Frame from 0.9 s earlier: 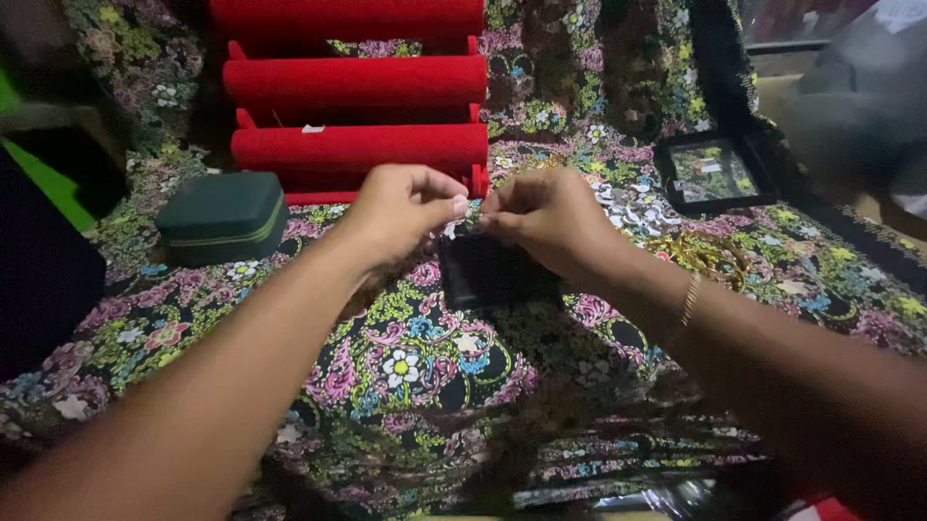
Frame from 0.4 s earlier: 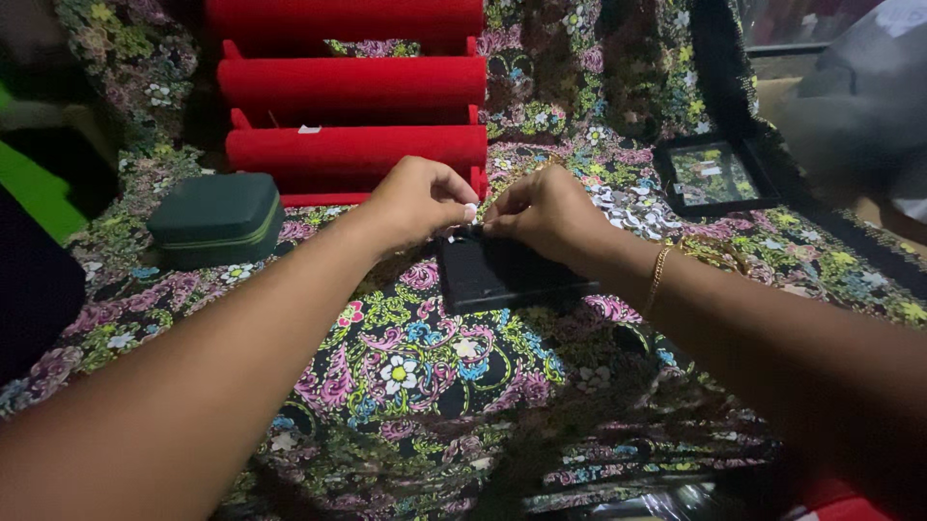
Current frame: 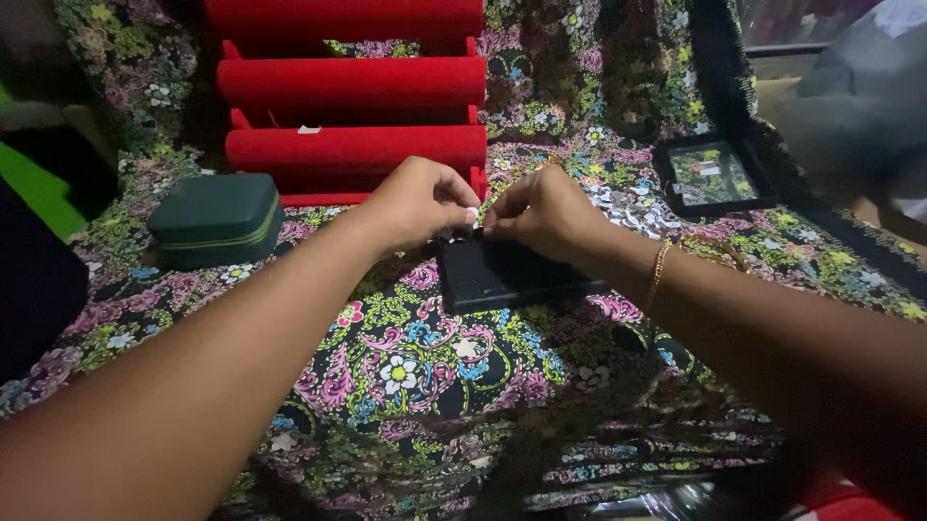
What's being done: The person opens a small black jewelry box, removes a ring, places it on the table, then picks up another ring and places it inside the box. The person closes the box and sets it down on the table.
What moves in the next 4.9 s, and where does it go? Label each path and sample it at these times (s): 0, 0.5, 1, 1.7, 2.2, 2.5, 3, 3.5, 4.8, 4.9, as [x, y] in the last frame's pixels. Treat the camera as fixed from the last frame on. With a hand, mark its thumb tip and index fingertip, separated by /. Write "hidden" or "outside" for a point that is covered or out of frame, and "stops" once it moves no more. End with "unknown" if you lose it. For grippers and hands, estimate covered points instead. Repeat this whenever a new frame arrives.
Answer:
left hand: [473, 219]/[473, 210] [476, 225]/[477, 215] [476, 224]/[479, 217] [470, 210]/[466, 199] [466, 249]/[466, 242] [466, 247]/[471, 237] [464, 245]/[471, 237] [459, 247]/[460, 238] [461, 248]/[452, 223] [464, 247]/[453, 223]
right hand: [494, 231]/[490, 227] [496, 231]/[492, 222] [496, 236]/[495, 225] [486, 224]/[490, 227] [485, 227]/[491, 230] [487, 225]/[492, 227] [486, 226]/[500, 229] [498, 227]/[498, 227] [526, 253]/[520, 237] [527, 256]/[521, 239]

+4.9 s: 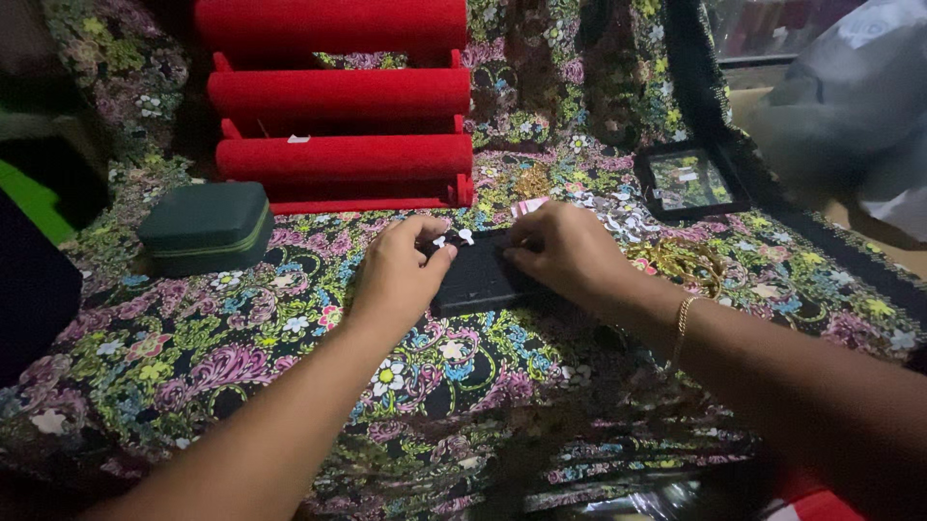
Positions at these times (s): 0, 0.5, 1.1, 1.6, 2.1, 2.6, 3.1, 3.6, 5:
black ring display tray: [501, 268] [502, 264] [502, 267] [502, 268] [502, 268] [502, 268] [502, 268] [501, 266] [546, 214]
ring with white tag: [465, 237] [465, 237] [465, 237] [464, 238] [468, 231] [470, 234] [470, 234] [470, 234] [497, 164]
ring with white tag: [440, 240] [440, 240] [440, 240] [445, 238] [448, 235] [446, 236] [443, 233] [443, 233] [465, 165]
left hand: [452, 251]/[442, 227] [425, 244]/[426, 225] [443, 251]/[431, 225] [443, 239]/[437, 243] [449, 227]/[441, 226] [439, 240]/[429, 235] [432, 253]/[429, 239] [460, 238]/[454, 231] [432, 141]/[437, 140]
right hand: [513, 258]/[508, 242] [520, 258]/[511, 245] [502, 302]/[498, 282] [481, 232]/[473, 216] [472, 228]/[479, 221] [493, 226]/[482, 219] [520, 247]/[492, 236] [559, 239]/[557, 226] [629, 188]/[622, 170]

